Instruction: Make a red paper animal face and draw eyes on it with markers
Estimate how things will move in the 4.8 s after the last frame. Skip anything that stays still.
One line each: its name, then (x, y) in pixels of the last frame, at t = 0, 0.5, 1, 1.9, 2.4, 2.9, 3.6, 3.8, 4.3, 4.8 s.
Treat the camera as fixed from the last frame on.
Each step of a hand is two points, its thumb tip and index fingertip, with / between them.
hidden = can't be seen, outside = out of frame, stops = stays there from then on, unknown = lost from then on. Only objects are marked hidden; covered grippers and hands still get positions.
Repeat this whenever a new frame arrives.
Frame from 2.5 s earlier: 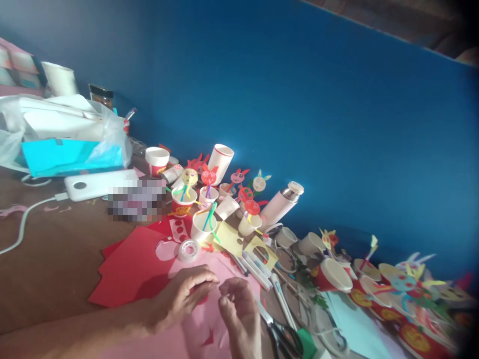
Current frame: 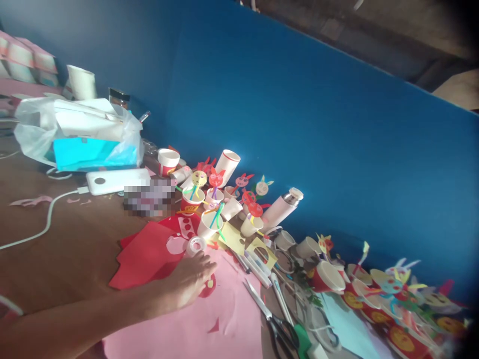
red paper animal face: (207, 286) (207, 286) (207, 286) (207, 286) (207, 286) (207, 286) (220, 254) (218, 256) (212, 264) (212, 263)
left hand: (197, 284)/(212, 276) (221, 254)/(219, 263) (216, 258)/(209, 265) (214, 262)/(213, 267) (202, 277)/(197, 282) (193, 276)/(193, 282) (213, 250)/(204, 252) (213, 245)/(211, 254) (212, 257)/(207, 264) (211, 254)/(208, 262)

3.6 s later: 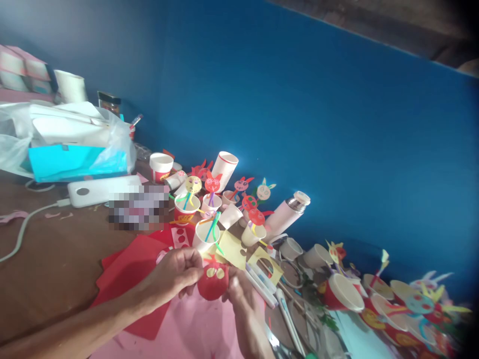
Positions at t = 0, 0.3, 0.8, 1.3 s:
red paper animal face: (213, 280) (210, 285) (204, 294) (204, 292)
left hand: (206, 272)/(197, 273) (205, 267)/(205, 276) (205, 281)/(200, 289) (204, 278)/(202, 286)

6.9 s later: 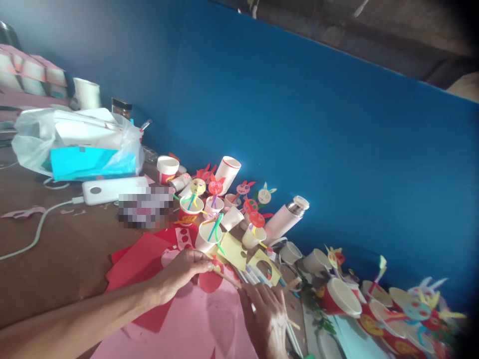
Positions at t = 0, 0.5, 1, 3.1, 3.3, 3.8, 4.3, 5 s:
right hand: (246, 287)/(243, 291) (244, 286)/(243, 293) (246, 288)/(241, 293) (247, 292)/(242, 304) (248, 293)/(242, 308) (249, 292)/(243, 307) (247, 292)/(242, 303) (246, 291)/(242, 300)

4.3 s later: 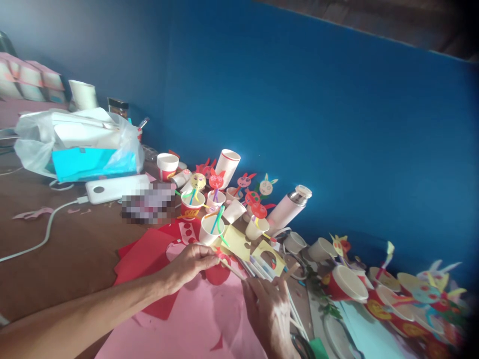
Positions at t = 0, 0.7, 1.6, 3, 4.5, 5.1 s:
red paper animal face: (218, 271) (218, 270) (217, 271) (215, 271) (217, 294) (218, 299)
thin pale marker pen: (244, 280) (244, 279) (243, 279) (242, 280) (243, 290) (234, 289)
left hand: (224, 258)/(219, 269) (223, 257)/(209, 268) (223, 258)/(207, 268) (218, 260)/(210, 271) (222, 286)/(212, 287) (227, 295)/(217, 295)
right hand: (251, 280)/(246, 292) (250, 280)/(246, 289) (248, 280)/(243, 288) (248, 281)/(246, 290) (244, 290)/(231, 290) (238, 291)/(225, 290)

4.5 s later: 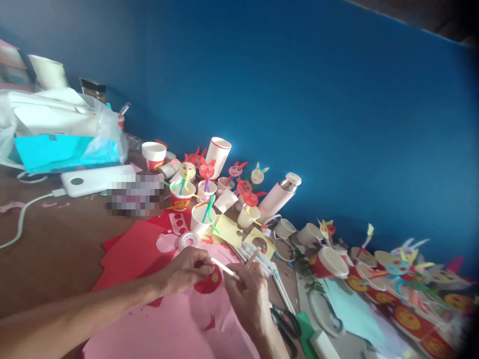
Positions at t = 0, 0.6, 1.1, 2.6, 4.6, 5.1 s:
red paper animal face: (209, 280) (209, 285) (206, 283) (210, 281) (210, 279) (208, 267)
thin pale marker pen: (234, 274) (225, 274) (217, 284) (232, 274) (235, 273) (235, 262)
left hand: (213, 272)/(204, 274) (217, 280)/(208, 281) (212, 279)/(206, 284) (218, 274)/(209, 279) (219, 268)/(217, 275) unknown
right hand: (235, 274)/(222, 275) (229, 276)/(216, 276) (224, 276)/(215, 275) (235, 276)/(226, 277) (236, 269)/(228, 270) (238, 264)/(234, 269)

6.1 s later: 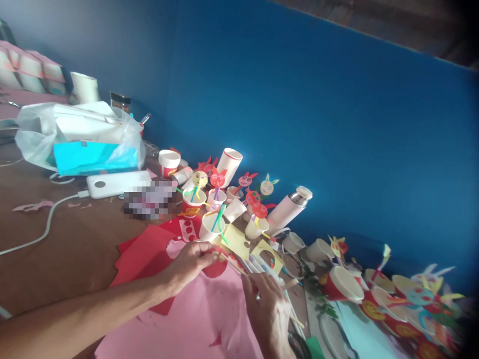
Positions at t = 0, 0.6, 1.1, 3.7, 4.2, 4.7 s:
right hand: (246, 275)/(246, 288) (244, 275)/(245, 286) (246, 274)/(246, 286) (246, 274)/(246, 288) (252, 273)/(250, 286) (282, 282)/(276, 283)

